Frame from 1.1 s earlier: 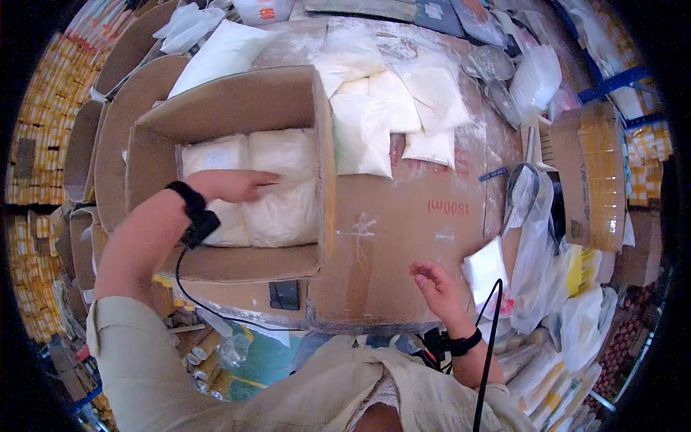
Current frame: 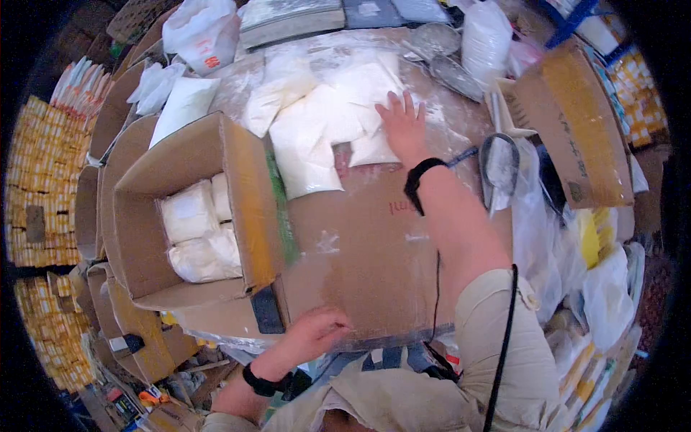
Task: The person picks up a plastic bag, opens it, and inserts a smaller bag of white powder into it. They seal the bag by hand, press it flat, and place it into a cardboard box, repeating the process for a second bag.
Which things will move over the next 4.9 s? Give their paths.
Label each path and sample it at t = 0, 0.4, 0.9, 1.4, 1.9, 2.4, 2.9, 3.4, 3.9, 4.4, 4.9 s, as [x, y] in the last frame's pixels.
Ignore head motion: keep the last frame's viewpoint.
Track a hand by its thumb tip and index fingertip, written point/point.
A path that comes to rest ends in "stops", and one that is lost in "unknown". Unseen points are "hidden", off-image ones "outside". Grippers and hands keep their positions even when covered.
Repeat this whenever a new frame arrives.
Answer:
small bag of white powder: [380, 95] [374, 206] [401, 299] stops
pack of clear zip bags: [482, 266] [482, 266] [479, 269] [494, 277] [502, 284] [503, 282] [507, 283] [508, 293] [508, 293] [513, 288] [547, 319]
single clear zip bag: hidden hidden hidden hidden hidden hidden [451, 257] [421, 270] [499, 246] [514, 277] [536, 268]
left hand: [346, 332]/[348, 327] [344, 252]/[362, 243] [387, 290]/[386, 272] [458, 262]/[457, 247] [453, 275]/[451, 273] [465, 240]/[462, 235] [462, 244]/[456, 242] [426, 321]/[433, 321] [441, 284]/[450, 262] [501, 296]/[499, 289] [528, 315]/[530, 300]
right hand: [391, 116]/[385, 108] [394, 254]/[388, 247] [485, 286]/[493, 272] [514, 302]/[523, 291] [483, 281]/[494, 264] [478, 285]/[487, 271] [473, 299]/[497, 264] [462, 290]/[449, 288] [522, 265]/[512, 276] [527, 295]/[514, 294] [548, 332]/[548, 320]

